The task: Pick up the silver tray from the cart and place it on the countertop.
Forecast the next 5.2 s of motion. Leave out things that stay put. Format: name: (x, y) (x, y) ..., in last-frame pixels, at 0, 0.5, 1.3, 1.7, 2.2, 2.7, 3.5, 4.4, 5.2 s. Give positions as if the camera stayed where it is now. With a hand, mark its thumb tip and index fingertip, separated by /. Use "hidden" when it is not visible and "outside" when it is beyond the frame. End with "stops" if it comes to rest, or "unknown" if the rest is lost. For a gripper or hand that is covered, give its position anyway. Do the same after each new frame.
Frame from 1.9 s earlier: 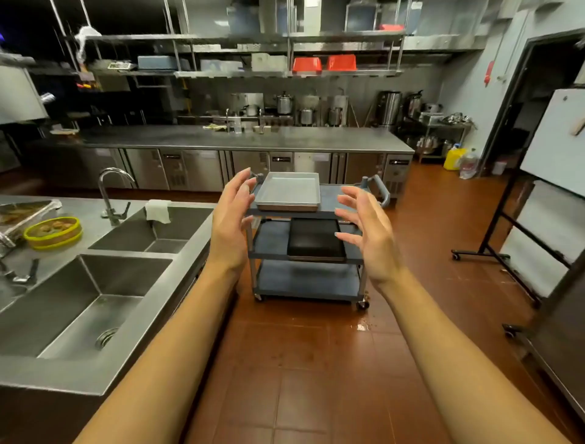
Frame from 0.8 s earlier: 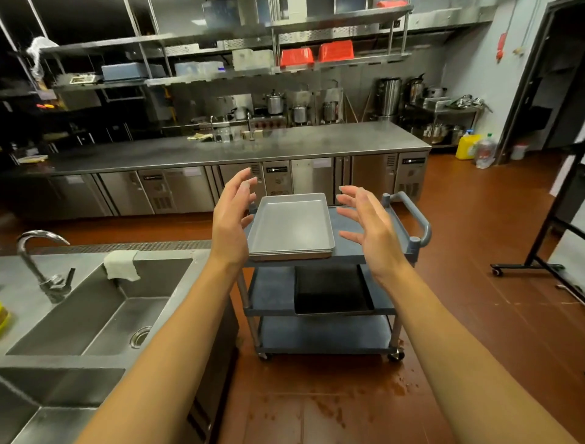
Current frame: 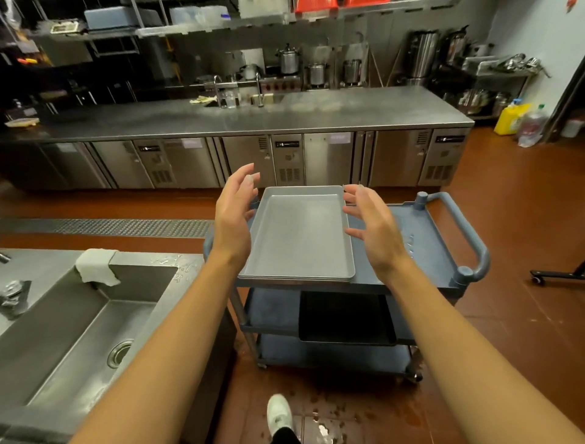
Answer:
silver baking tray: (300, 233) (300, 233) (300, 233) (299, 233) (300, 237) (300, 240) (302, 217) (383, 217) outside
left hand: (245, 177)/(252, 165) (256, 159)/(262, 162) (265, 206)/(262, 210) (259, 208)/(260, 211) (259, 213)/(257, 219) (256, 217)/(251, 221) (257, 193)/(255, 198) (338, 167)/(345, 165) (543, 181)/(539, 184)
right hand: (358, 187)/(342, 185) (319, 167)/(314, 170) (342, 209)/(342, 212) (345, 215)/(345, 218) (347, 218)/(346, 220) (346, 221)/(349, 222) (353, 202)/(352, 206) (470, 202)/(462, 196) outside

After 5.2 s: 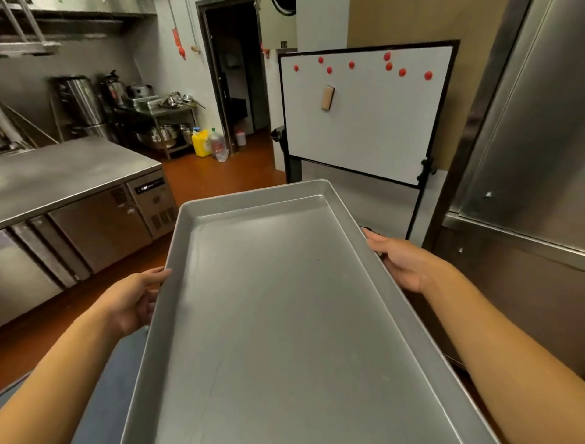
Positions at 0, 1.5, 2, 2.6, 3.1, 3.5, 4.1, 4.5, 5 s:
silver baking tray: (279, 316) (200, 184) (148, 175) (118, 171) (90, 164) (68, 178) (69, 186) stops
left hand: (170, 275)/(176, 272) (124, 183)/(125, 186) (73, 172)/(81, 170) (58, 164)/(56, 168) (31, 161)/(29, 162) (15, 177)/(21, 177) (22, 189)/(26, 190) stops
right hand: (360, 244)/(353, 232) (216, 142)/(207, 143) (166, 135)/(159, 135) (134, 143)/(129, 143) (107, 138)/(103, 137) (92, 158)/(85, 155) (94, 167)/(93, 166) stops

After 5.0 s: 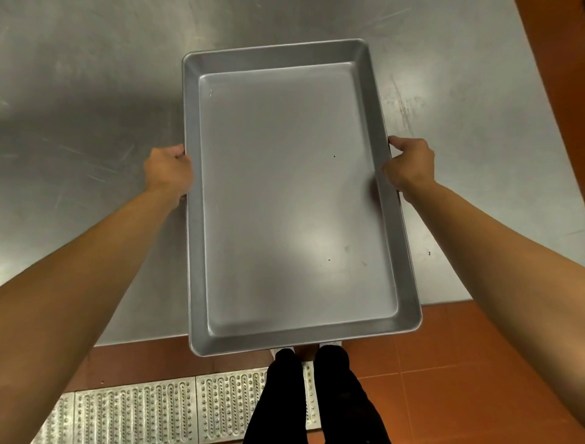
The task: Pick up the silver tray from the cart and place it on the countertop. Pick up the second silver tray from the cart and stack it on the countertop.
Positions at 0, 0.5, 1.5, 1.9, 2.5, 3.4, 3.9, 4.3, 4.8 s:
silver baking tray: (292, 194) (293, 196) (295, 203) (291, 195) (289, 193) (295, 219) (295, 219) (295, 219) hidden
left hand: (184, 156)/(187, 148) (205, 195)/(194, 176) (245, 335)/(242, 336) (244, 326)/(243, 327) (242, 324)/(242, 323) (200, 280)/(181, 252) outside unknown
right hand: (388, 168)/(393, 139) (369, 202)/(382, 158) (379, 324)/(378, 329) (378, 315)/(368, 307) (380, 310)/(371, 304) (367, 262)/(361, 213) unknown

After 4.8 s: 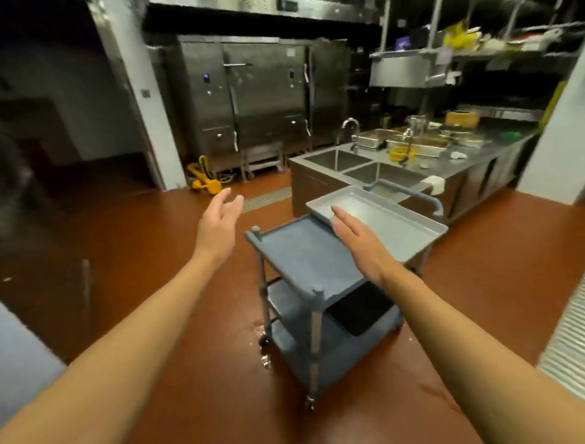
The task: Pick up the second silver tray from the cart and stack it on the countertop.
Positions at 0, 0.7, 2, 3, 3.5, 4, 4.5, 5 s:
left hand: (239, 195)/(232, 188) (44, 166)/(48, 164) (133, 108)/(134, 109) (269, 103)/(274, 105) (335, 114)/(344, 120) (359, 125)/(359, 132) (380, 147)/(374, 162) (405, 179)/(395, 190)
right hand: (331, 218)/(330, 206) (118, 160)/(127, 158) (161, 110)/(167, 112) (281, 109)/(288, 112) (338, 123)/(344, 126) (337, 136)/(342, 140) (345, 173)/(344, 181) (356, 211)/(354, 210)

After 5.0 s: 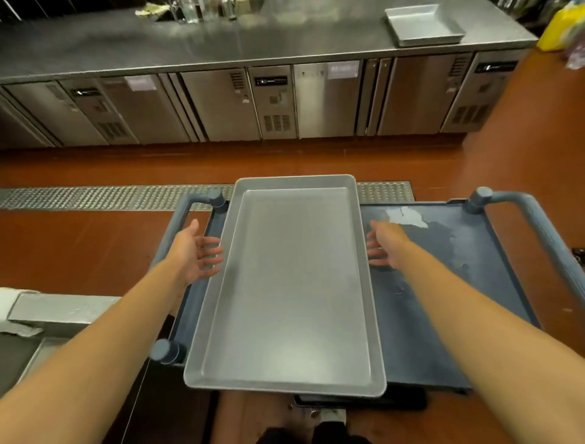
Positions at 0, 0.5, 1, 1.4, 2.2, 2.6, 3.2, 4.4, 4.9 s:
silver baking tray: (292, 277) (288, 276) (290, 277) (288, 272) (326, 256) (355, 299) outside outside outside
left hand: (198, 223)/(221, 245) (226, 245)/(220, 248) (218, 248)/(217, 248) (215, 242)/(212, 236) (229, 206)/(241, 207) (253, 218)/(260, 206) (432, 277)/(454, 267) outside outside
right hand: (371, 227)/(367, 238) (364, 256)/(368, 261) (362, 256)/(369, 257) (370, 247)/(367, 246) (415, 211)/(413, 212) (488, 233)/(469, 231) outside outside outside

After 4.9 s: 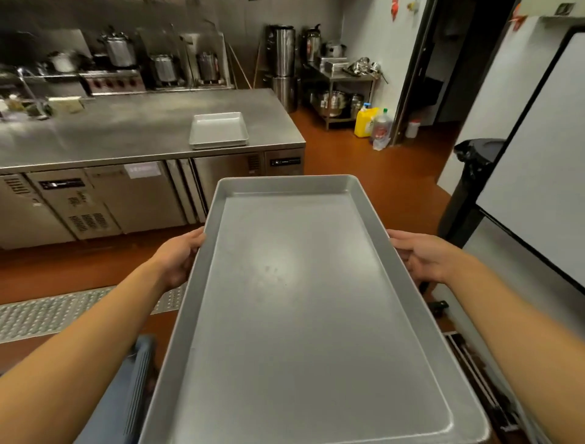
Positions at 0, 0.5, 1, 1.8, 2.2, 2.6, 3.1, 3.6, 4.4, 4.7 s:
silver baking tray: (299, 298) (295, 220) (253, 171) (230, 127) (220, 123) (219, 124) (221, 128) (223, 133) stops
left hand: (209, 237)/(220, 227) (224, 207)/(226, 184) (197, 160)/(205, 145) (188, 117)/(194, 110) (185, 111)/(191, 107) (190, 111)/(191, 110) (193, 119)/(191, 121) (192, 123)/(191, 124) (193, 129)/(191, 129) (195, 127)/(190, 128)
right hand: (384, 239)/(375, 233) (351, 187)/(339, 173) (298, 149)/(286, 141) (262, 113)/(258, 109) (250, 111)/(247, 109) (247, 113)/(245, 112) (247, 116)/(245, 114) (249, 121)/(248, 119) (248, 126)/(248, 125) (245, 124)/(249, 124)

